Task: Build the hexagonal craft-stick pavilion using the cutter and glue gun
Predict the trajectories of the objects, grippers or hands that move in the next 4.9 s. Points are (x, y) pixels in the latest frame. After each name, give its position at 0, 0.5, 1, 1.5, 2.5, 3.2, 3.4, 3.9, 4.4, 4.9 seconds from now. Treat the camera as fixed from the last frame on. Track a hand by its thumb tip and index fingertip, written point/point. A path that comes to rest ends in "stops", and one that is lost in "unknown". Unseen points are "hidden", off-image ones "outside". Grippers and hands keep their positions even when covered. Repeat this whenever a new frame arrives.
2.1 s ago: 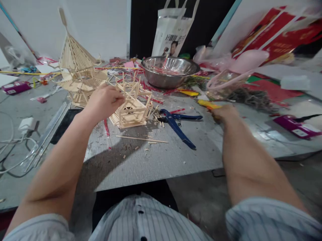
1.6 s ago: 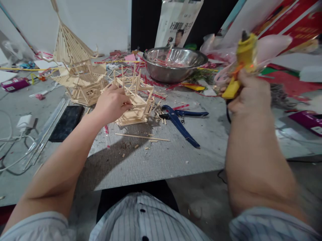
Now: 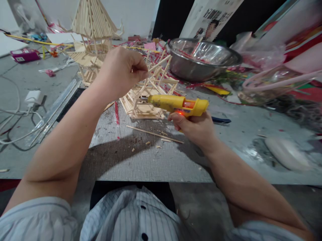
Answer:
yellow hot glue gun: (179, 106) (176, 104) (180, 103) (180, 104) (212, 98) (205, 100) (203, 101) (208, 100) (213, 102) (211, 106)
thin wooden stick: (157, 65) (158, 65) (157, 65) (156, 66) (154, 66) (154, 68) (155, 67) (153, 68) stops
left hand: (146, 74)/(144, 75) (146, 75)/(144, 75) (145, 75)/(144, 76) (144, 75)/(143, 76) (141, 77)/(141, 75) (141, 76)/(141, 78) stops
right hand: (167, 112)/(167, 115) (163, 111)/(165, 114) (168, 109)/(169, 113) (169, 111)/(173, 120) (201, 103)/(199, 115) unknown

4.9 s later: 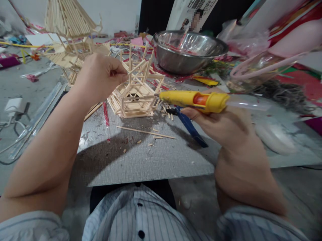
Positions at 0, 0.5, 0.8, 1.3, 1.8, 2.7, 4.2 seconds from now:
yellow hot glue gun: (196, 100) (194, 102) (194, 101) (194, 101) (210, 93) (253, 70) (243, 75)
thin wooden stick: (136, 68) (136, 67) (136, 67) (136, 68) (137, 68) (142, 92) (145, 96)
left hand: (124, 77)/(124, 79) (125, 77)/(125, 78) (125, 77)/(125, 78) (125, 77)/(125, 78) (126, 76)/(125, 78) (133, 90)/(133, 92) (137, 94)/(135, 95)

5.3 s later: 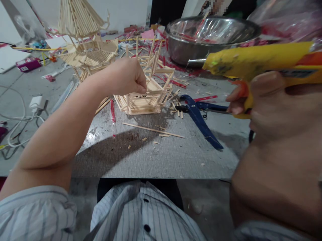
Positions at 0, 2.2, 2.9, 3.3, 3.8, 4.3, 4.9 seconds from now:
yellow hot glue gun: (259, 65) hidden (190, 62) (192, 65) (208, 76) (235, 67) (209, 74)
hexagonal craft-stick frame: (144, 94) (144, 94) (139, 88) (140, 89) (143, 88) stops
left hand: (142, 92)/(143, 91) (123, 111)/(120, 106) (128, 115)/(124, 102) (126, 112)/(121, 98) (114, 105)/(107, 90) (98, 112)/(93, 110) (97, 101)/(102, 97)

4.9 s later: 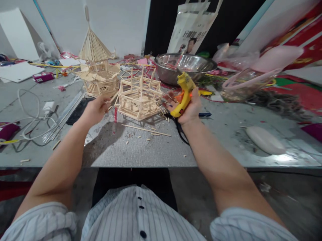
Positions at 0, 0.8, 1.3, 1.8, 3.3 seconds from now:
yellow hot glue gun: (185, 90) (176, 96) (174, 98) (180, 94) (161, 107)
thin wooden stick: (113, 98) (124, 114) (122, 115) (121, 117) (119, 103)
left hand: (105, 105)/(108, 103) (124, 115)/(122, 120) unknown
right hand: (197, 86)/(181, 94) (185, 90)/(172, 94) (183, 92)/(169, 98) (185, 87)/(173, 94) (155, 111)/(156, 111)

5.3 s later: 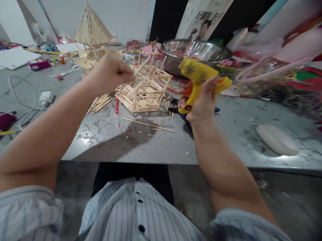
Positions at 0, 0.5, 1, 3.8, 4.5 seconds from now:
yellow hot glue gun: (200, 77) (213, 73) (212, 73) (236, 110) (236, 110)
thin wooden stick: (140, 68) (154, 86) (154, 88) (151, 87) (156, 90)
left hand: (134, 79)/(128, 85) (147, 88)/(147, 88) (147, 89)/(146, 88) (137, 89)/(138, 89) (147, 91)/(148, 90)
right hand: (209, 79)/(188, 85) (243, 67)/(200, 81) (238, 64)/(200, 80) (163, 89)/(161, 88) (161, 92)/(159, 90)

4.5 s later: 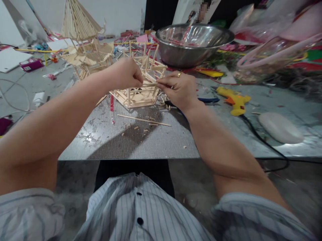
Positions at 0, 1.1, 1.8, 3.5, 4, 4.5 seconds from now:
blue cutter: (207, 100) (207, 100) (207, 100) (175, 64) (177, 68) (146, 96)
thin wooden stick: (149, 84) (151, 81) (160, 79) hidden (131, 103) (131, 94)
left hand: (139, 85)/(140, 85) (143, 83)/(143, 84) (158, 82)/(155, 87) (140, 106)/(136, 112) (135, 99)/(132, 106) (133, 96)/(130, 103)
right hand: (154, 85)/(152, 84) (155, 82)/(153, 84) (160, 82)/(156, 84) (173, 83)/(164, 89) (158, 97)/(161, 83) (151, 112)/(149, 92)

